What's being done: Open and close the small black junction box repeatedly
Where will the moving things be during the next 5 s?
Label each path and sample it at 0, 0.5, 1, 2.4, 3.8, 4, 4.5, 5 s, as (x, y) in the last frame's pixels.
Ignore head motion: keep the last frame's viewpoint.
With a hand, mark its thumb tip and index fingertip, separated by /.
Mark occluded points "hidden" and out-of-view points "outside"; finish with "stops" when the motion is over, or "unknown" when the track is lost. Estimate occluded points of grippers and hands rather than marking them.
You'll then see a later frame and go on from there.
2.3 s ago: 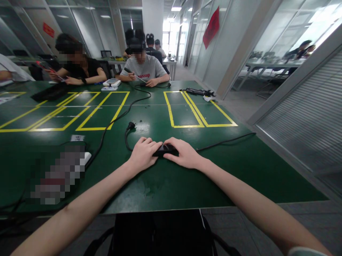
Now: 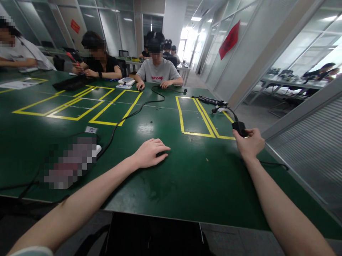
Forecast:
black junction box base: (239, 130) (233, 137) (230, 140) (184, 175) stops
black junction box lid: (239, 127) (234, 135) (235, 136) (178, 151) stops
circuit board with black power cord: (239, 129) (233, 136) (230, 138) (179, 167) (179, 160) (179, 161) (174, 155) (178, 157)
left hand: (167, 154)/(170, 151) (166, 155)/(169, 152) (166, 156)/(169, 153) (171, 161)/(173, 153) (169, 162)/(169, 160) (168, 161)/(168, 161) (163, 156)/(161, 157) (167, 158)/(166, 158)
right hand: (233, 131)/(240, 132) (229, 134)/(236, 135) (235, 132)/(238, 134) (176, 173)/(173, 164) (180, 168)/(174, 155) (179, 171)/(173, 154) (178, 159)/(176, 150) (191, 157)/(194, 159)

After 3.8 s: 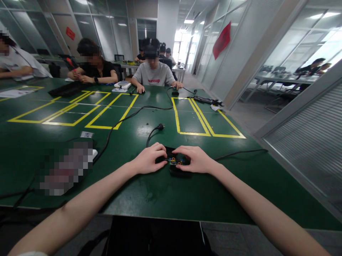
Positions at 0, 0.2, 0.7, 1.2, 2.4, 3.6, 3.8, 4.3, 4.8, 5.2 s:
black junction box base: (180, 173) (180, 173) (180, 173) (180, 173) (173, 161) (169, 160) stops
circuit board with black power cord: (176, 161) (175, 161) (170, 156) (174, 158) (172, 158) (169, 157) (169, 157) (169, 157) (170, 159) hidden
left hand: (166, 163)/(166, 161) (164, 162)/(164, 162) (159, 157)/(158, 159) (163, 159)/(163, 159) (161, 159)/(164, 160) (159, 150)/(160, 147) (160, 150)/(160, 146) (161, 153)/(162, 150) (159, 156)/(164, 154) (164, 161)/(165, 154)
right hand: (177, 168)/(171, 156) (176, 171)/(169, 155) (174, 160)/(172, 151) (187, 157)/(190, 159) (182, 158)/(181, 160) (175, 149)/(175, 149) (175, 150)/(178, 148) (177, 154)/(176, 150) (177, 158)/(175, 153) (177, 161)/(176, 156)

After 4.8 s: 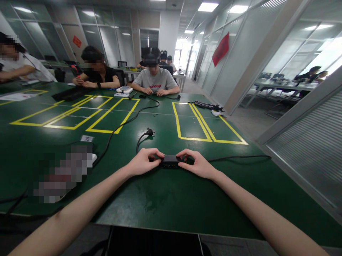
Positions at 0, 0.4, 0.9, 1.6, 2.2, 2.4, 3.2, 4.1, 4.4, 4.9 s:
black junction box base: (170, 165) (171, 165) (170, 166) (170, 172) (173, 172) (172, 173) (173, 172) (173, 172) (173, 173) (175, 171)
black junction box lid: (170, 159) (171, 160) (170, 162) (171, 169) (173, 168) (173, 169) (173, 169) (173, 169) (174, 170) (176, 168)
left hand: (160, 161)/(164, 159) (164, 167)/(166, 159) (162, 170)/(165, 160) (166, 175)/(168, 169) (171, 175)/(165, 172) (171, 177)/(168, 171) (172, 177)/(166, 171) (172, 179)/(166, 173) (172, 180)/(165, 174) (173, 173)/(172, 163)
right hand: (178, 164)/(176, 159) (178, 167)/(177, 162) (175, 172)/(176, 164) (172, 175)/(170, 169) (171, 178)/(178, 172) (171, 178)/(179, 173) (172, 176)/(177, 173) (173, 178)/(180, 175) (174, 179)/(180, 176) (174, 169)/(171, 165)

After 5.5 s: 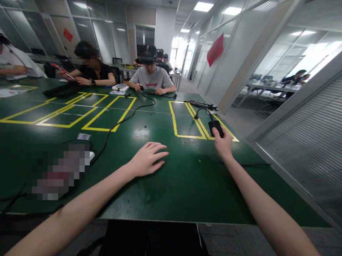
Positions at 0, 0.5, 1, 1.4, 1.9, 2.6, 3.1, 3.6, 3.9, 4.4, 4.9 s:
black junction box base: (216, 129) (217, 132) (215, 138) (216, 139) (220, 141) (218, 140) (197, 143) (171, 176) stops
black junction box lid: (216, 127) (217, 129) (216, 135) (219, 135) (223, 137) (217, 137) (197, 139) (167, 147) stops
circuit board with black power cord: hidden hidden hidden (214, 137) (217, 137) (226, 131) (203, 138) (169, 167) (169, 163) (167, 162) (165, 155)
left hand: (163, 161)/(168, 155) (163, 162)/(167, 157) (162, 162)/(166, 158) (162, 162)/(165, 158) (162, 162)/(165, 158) (162, 163)/(165, 160) (163, 164)/(166, 160) (169, 173)/(168, 165) (166, 167)/(166, 162) (162, 160)/(163, 156) (160, 155)/(161, 152)
right hand: (213, 127)/(212, 126) (212, 132)/(215, 129) (211, 137)/(215, 137) (221, 133)/(221, 137) (226, 134)/(226, 136) (222, 134)/(225, 132) (202, 141)/(201, 139) (172, 172)/(166, 168) (171, 172)/(165, 159) (171, 168)/(168, 158) (167, 160)/(166, 154)

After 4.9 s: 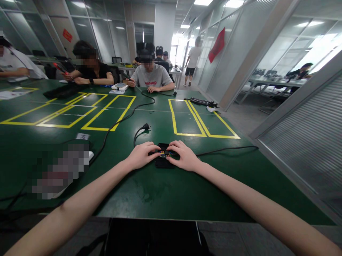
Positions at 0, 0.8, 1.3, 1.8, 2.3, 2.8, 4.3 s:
black junction box base: (164, 164) (164, 164) (164, 160) (164, 160) (164, 160) stops
left hand: (159, 154)/(160, 151) (157, 150)/(156, 152) (157, 155)/(156, 158) (157, 153)/(156, 156) (157, 154)/(157, 157) (155, 152)/(159, 145) (158, 160)/(156, 145)
right hand: (167, 158)/(166, 153) (174, 153)/(175, 154) (173, 158)/(173, 159) (171, 153)/(178, 159) (172, 151)/(176, 157) (171, 146)/(171, 140) (169, 149)/(169, 146)

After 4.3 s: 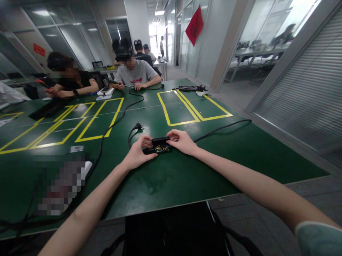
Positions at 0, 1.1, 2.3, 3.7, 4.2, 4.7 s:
black junction box lid: (160, 141) (161, 147) (160, 148) (167, 148) (163, 149) (164, 150)
left hand: (157, 155)/(152, 141) (158, 155)/(158, 149) (161, 151)/(161, 149) (159, 154)/(166, 143) (162, 154)/(160, 149) (162, 156)/(159, 152)
right hand: (166, 142)/(166, 139) (164, 155)/(162, 147) (166, 147)/(159, 144) (165, 140)/(171, 152) (162, 154)/(166, 149) (164, 156)/(161, 149)

